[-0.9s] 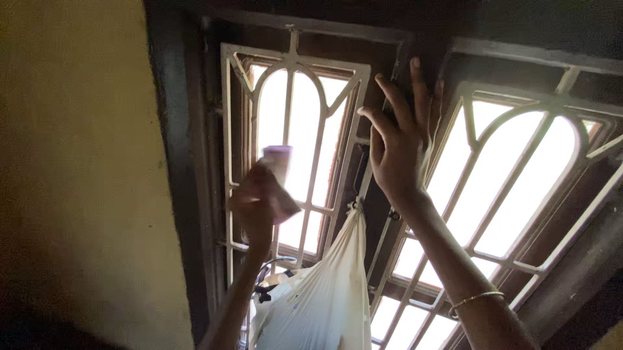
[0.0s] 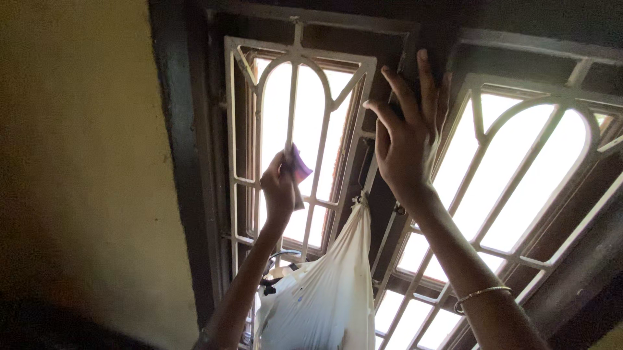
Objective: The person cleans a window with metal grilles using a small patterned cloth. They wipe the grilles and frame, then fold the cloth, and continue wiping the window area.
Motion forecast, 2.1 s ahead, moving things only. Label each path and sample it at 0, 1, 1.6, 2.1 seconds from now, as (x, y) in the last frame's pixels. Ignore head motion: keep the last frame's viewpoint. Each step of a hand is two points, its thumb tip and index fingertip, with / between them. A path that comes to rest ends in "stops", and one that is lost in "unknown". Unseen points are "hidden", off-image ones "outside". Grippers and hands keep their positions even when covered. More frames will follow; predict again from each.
small purple patterned cloth: (297, 175) (297, 175) (355, 153) (349, 135)
left hand: (286, 161)/(294, 155) (283, 165)/(286, 159) (344, 141)/(341, 125) (341, 146)/(343, 131)

